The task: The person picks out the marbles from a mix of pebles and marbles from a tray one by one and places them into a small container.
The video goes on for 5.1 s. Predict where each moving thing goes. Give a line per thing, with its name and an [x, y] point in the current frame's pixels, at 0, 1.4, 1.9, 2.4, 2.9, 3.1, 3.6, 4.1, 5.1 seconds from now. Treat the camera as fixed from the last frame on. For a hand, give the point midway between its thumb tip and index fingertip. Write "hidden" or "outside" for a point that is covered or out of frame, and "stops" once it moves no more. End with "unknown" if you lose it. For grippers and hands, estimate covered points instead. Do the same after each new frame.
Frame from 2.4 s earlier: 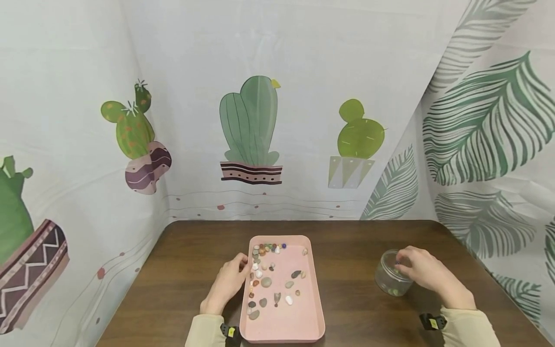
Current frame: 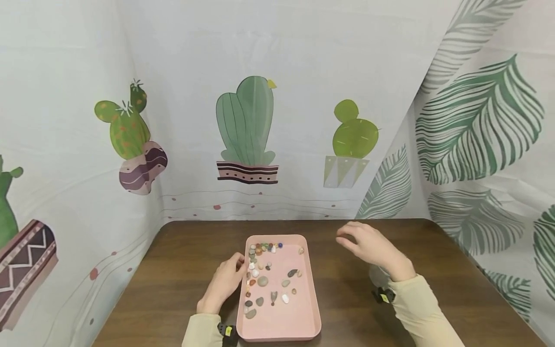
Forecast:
blue marble: [280, 245] [280, 245] [281, 245] [287, 241] [300, 237] [305, 234] [323, 238] [347, 244] [387, 255]
right hand: [339, 240] [284, 246] [284, 249] [290, 243] [300, 239] [307, 237] [324, 241] [348, 248] [389, 259]

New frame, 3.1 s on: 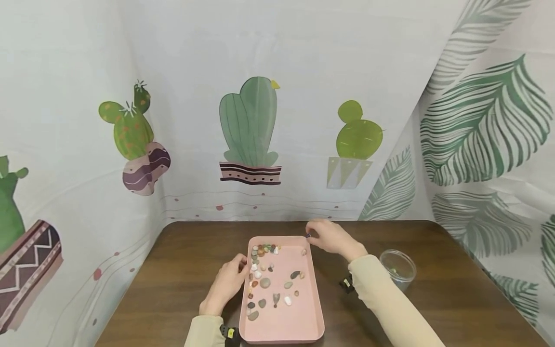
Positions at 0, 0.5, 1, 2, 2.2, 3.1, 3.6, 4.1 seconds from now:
blue marble: [308, 235] [326, 240] [350, 246] [391, 257] [394, 258] hidden hidden hidden
right hand: [310, 239] [327, 243] [351, 250] [393, 261] [395, 262] [393, 264] [390, 253] [348, 241]

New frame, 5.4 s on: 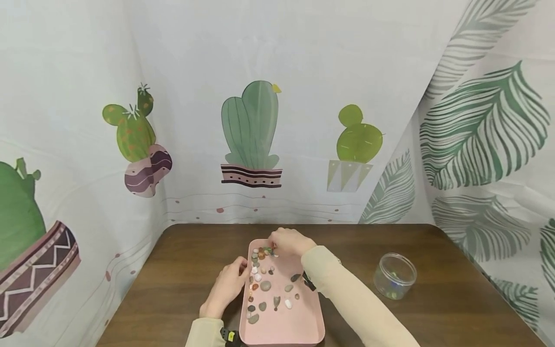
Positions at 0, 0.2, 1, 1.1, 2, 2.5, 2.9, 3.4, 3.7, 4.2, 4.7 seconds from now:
dark green marble: hidden hidden hidden hidden [292, 249] [325, 253] [355, 255] [392, 257] [398, 258] hidden hidden
right hand: [274, 250] [275, 251] [274, 254] [274, 255] [294, 252] [326, 257] [358, 256] [393, 260] [399, 262] [400, 269] [397, 269]

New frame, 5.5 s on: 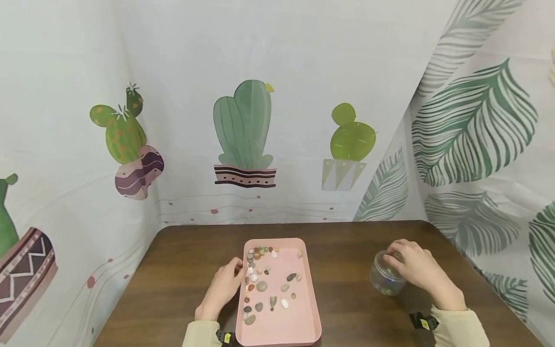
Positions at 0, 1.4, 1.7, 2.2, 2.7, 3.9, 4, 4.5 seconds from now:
reddish brown marble: [270, 249] hidden hidden hidden [272, 248] [352, 246] [362, 246] [391, 249]
right hand: [386, 258] [273, 251] [272, 251] [270, 251] [274, 254] [354, 249] [364, 249] [394, 253]

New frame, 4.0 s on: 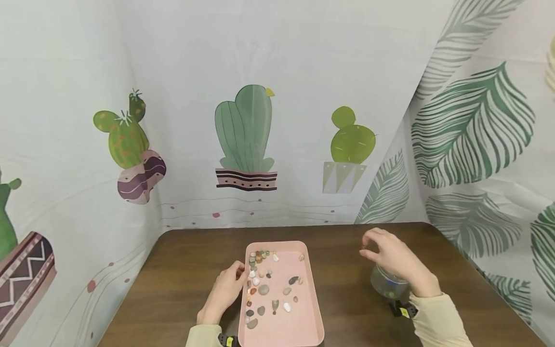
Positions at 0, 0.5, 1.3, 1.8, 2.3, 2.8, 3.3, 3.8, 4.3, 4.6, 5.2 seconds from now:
reddish brown marble: [363, 248] [393, 251] [398, 263] hidden hidden hidden hidden hidden hidden hidden hidden
right hand: [365, 251] [396, 254] [400, 268] [392, 269] [390, 272] [388, 265] [343, 244] [290, 249] [274, 253] [272, 253] [268, 255]

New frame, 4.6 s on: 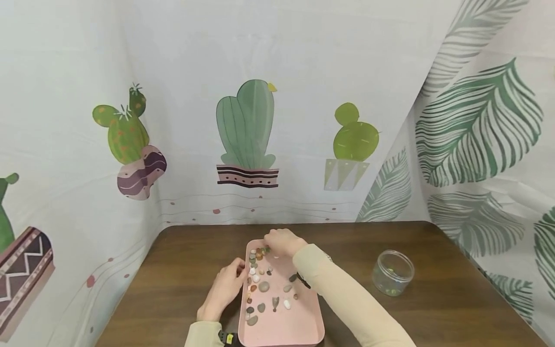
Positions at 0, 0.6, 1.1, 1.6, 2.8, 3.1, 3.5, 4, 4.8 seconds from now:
light green marble: [267, 250] [267, 251] [273, 246] [287, 244] [366, 258] [385, 259] [391, 261] [395, 262] hidden
right hand: [273, 251] [269, 253] [275, 252] [287, 248] [367, 261] [386, 264] [393, 264] [397, 264] [394, 261]

